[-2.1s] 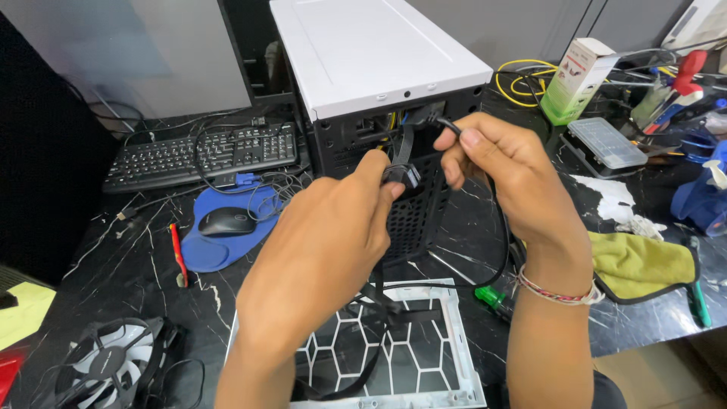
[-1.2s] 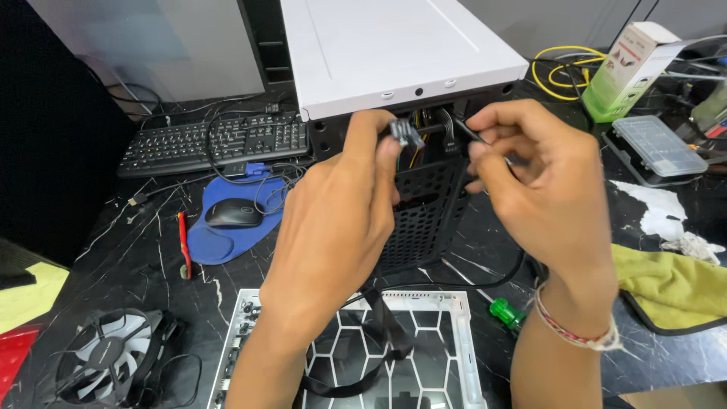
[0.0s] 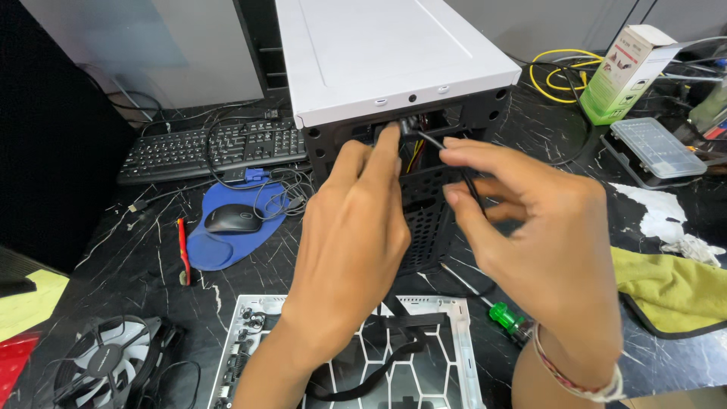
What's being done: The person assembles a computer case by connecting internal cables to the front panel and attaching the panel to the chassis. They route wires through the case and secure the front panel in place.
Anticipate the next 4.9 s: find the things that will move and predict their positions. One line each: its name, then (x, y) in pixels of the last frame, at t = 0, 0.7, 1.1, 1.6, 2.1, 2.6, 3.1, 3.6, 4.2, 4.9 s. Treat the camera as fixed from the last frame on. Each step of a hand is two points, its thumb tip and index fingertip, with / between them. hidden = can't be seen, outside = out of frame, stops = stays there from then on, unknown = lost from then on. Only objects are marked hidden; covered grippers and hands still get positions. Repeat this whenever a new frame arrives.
black front panel cables: (432, 145) (431, 165) (441, 173) (421, 182) (424, 204) (400, 199) (392, 204) (407, 185) (406, 196) (397, 202)
left hand: (391, 184)/(400, 136) (408, 195)/(405, 127) (456, 181)/(417, 153) (419, 262)/(407, 225) (415, 175)/(435, 147) (414, 280)/(368, 168) (378, 204)/(381, 202) (398, 159)/(388, 163) (425, 231)/(390, 164) (392, 307)/(394, 298)
right hand: (455, 196)/(445, 160) (431, 212)/(434, 147) (486, 254)/(489, 192) (432, 167)/(446, 167) (415, 275)/(418, 258) (411, 188)/(411, 212) (427, 203)/(426, 243) (422, 188)/(429, 196) (423, 193)/(427, 232) (432, 163)/(428, 185)

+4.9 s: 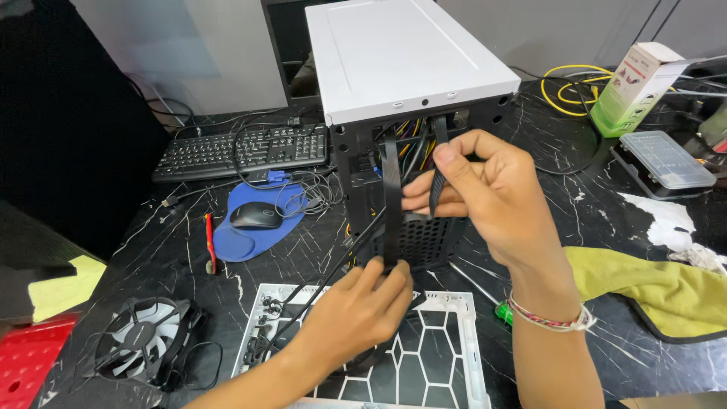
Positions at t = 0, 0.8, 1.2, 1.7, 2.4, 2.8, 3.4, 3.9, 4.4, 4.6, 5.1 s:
white front panel with honeycomb glass: (369, 354) (369, 354) (369, 354) (369, 354) (369, 354) (361, 352) (339, 360) (329, 359) (429, 384) (466, 387) (470, 368)
black front panel cables: (409, 199) (414, 196) (417, 179) (416, 196) (394, 244) (394, 244) (394, 244) (394, 244) (394, 244) (516, 222) (514, 193)
left hand: (402, 288)/(404, 281) (369, 174)/(410, 155) (398, 149)/(406, 158) (402, 210)/(406, 189) (280, 385)/(290, 366) outside outside/(173, 383) (246, 388)/(266, 320) (273, 346)/(318, 357) (331, 337)/(337, 362) (377, 392)/(350, 332)
right hand: (439, 157)/(436, 177) (446, 172)/(457, 165) (424, 177)/(434, 173) (434, 228)/(456, 201) outside outside outside outside (599, 326)/(534, 295) (505, 222)/(517, 189) (637, 150)/(521, 142)

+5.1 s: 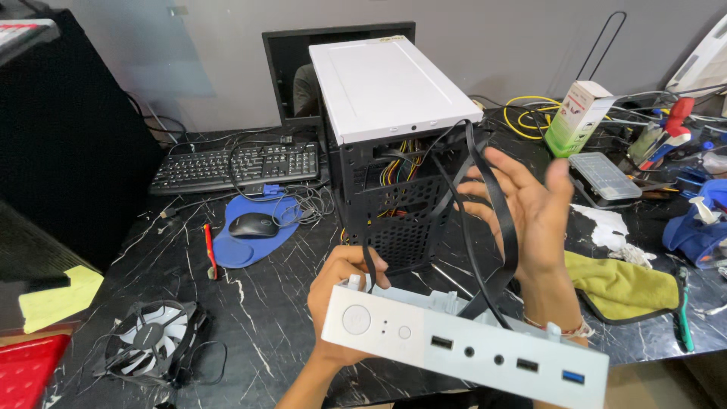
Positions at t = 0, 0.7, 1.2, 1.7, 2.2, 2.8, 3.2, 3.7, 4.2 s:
white front panel with honeycomb glass: (454, 335) (443, 302) (430, 290) (417, 283) (424, 285) (424, 282) (427, 260) (424, 243) (413, 226)
black front panel cables: (483, 199) (457, 188) (447, 181) (434, 183) (440, 170) (444, 175) (449, 168) (440, 170) (424, 154)
left hand: (391, 337)/(363, 305) (397, 318)/(372, 258) (389, 310)/(366, 256) (378, 305)/(342, 251) (383, 307)/(353, 269) (383, 303)/(360, 261) (392, 288)/(361, 242) (396, 268)/(364, 231) (390, 240)/(347, 218)
right hand: (565, 167)/(487, 161) (456, 170)/(474, 135) (471, 173)/(444, 142) (429, 171)/(437, 154) (448, 165)/(461, 166) (477, 188)/(480, 175) (483, 155)/(470, 143) (455, 172)/(449, 160) (528, 185)/(480, 163)

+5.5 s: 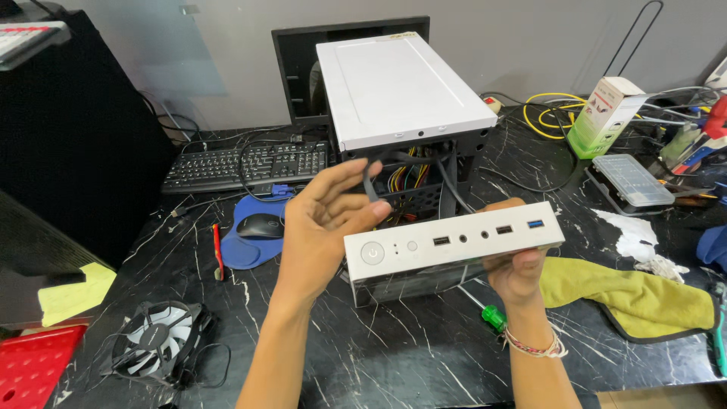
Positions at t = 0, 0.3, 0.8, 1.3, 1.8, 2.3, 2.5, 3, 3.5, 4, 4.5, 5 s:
white front panel with honeycomb glass: (443, 256) (443, 255) (445, 254) (446, 253) (443, 249) (422, 227) (419, 224) (416, 216) (417, 210) (417, 211) (420, 205) (410, 201)
black computer case with white top: (406, 148) (406, 148) (406, 148) (406, 148) (406, 148) (406, 148) (406, 148) (406, 148) (406, 148) (406, 108) (417, 110) (402, 114)
black front panel cables: (392, 182) (391, 185) (401, 182) (397, 172) (400, 180) (430, 152) hidden hidden hidden hidden hidden hidden
left hand: (391, 220)/(367, 172) (389, 200)/(380, 167) (403, 190)/(400, 202) (421, 194)/(395, 204) (374, 179)/(381, 178) (367, 258)/(352, 173) (371, 217)/(345, 166) (364, 189)/(353, 159) (362, 184)/(333, 138) (362, 188)/(331, 143) (369, 175)/(331, 133) (341, 155)/(330, 160)
right hand: (537, 261)/(494, 228) (535, 261)/(491, 229) (539, 251)/(485, 222) (551, 247)/(484, 243) (534, 245)/(489, 224) (514, 200)/(483, 179) (512, 190)/(519, 172) (512, 150)/(488, 152) (512, 148)/(494, 136) (506, 147)/(502, 131) (514, 130)/(469, 123) (501, 126)/(453, 133)

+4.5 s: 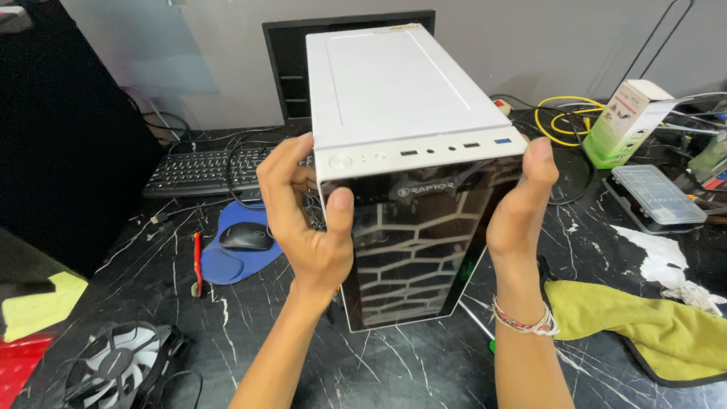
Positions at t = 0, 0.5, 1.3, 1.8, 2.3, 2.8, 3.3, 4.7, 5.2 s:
white front panel with honeycomb glass: (413, 233) (401, 226) (402, 226) (401, 227) (401, 228) (399, 228) (404, 232) (405, 265) (416, 283)
black computer case with white top: (403, 114) (387, 116) (384, 121) (386, 116) (391, 112) (380, 200) stops
left hand: (347, 195)/(302, 140) (314, 168)/(307, 170) (313, 168)/(314, 181) (312, 169)/(316, 182) (314, 170)/(317, 179) (308, 181)/(316, 113) (313, 184)/(345, 139) (246, 109)/(302, 91) (248, 72)/(321, 88)
right hand: (536, 141)/(478, 129) (521, 136)/(457, 142) (518, 144)/(468, 104) (517, 145)/(461, 110) (522, 144)/(456, 109) (539, 152)/(489, 90) (538, 157)/(487, 87) (525, 375)/(501, 288) (534, 348)/(532, 285)

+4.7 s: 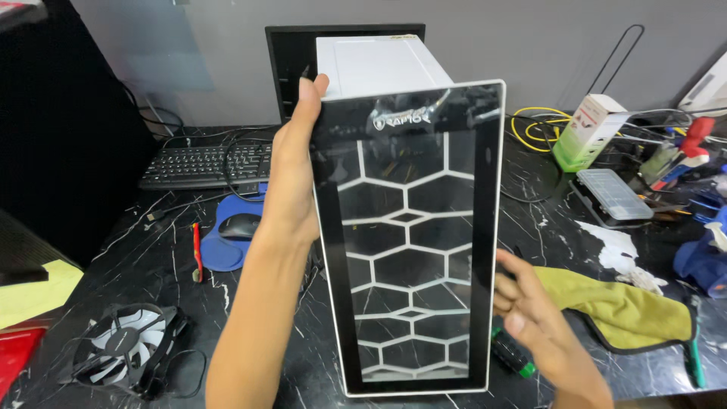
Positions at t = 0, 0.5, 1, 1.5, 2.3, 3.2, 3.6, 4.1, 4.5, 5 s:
white front panel with honeycomb glass: (409, 239) (420, 250) (488, 245) (566, 145) (594, 9) (421, 28) (425, 61) (424, 71) stops
black computer case with white top: (381, 70) (381, 70) (381, 70) (381, 70) (381, 70) (381, 70) (381, 70) (381, 70) (389, 183) (415, 194)
left hand: (306, 92)/(330, 85) (308, 64)/(361, 80) (351, 153)/(348, 58) (368, 60)/outside outside outside (309, 19)/(295, 27) (275, 39)/(301, 53) (317, 175)/(337, 165) (355, 207)/(356, 177)
right hand: (510, 321)/(489, 259) (518, 294)/(517, 247) (591, 223)/(570, 194) (611, 214)/(643, 155) outside/(612, 128) (576, 54)/(528, 83) (569, 50)/(522, 77) (526, 107)/(507, 117) (455, 193)/(463, 179) (458, 221)/(476, 210)

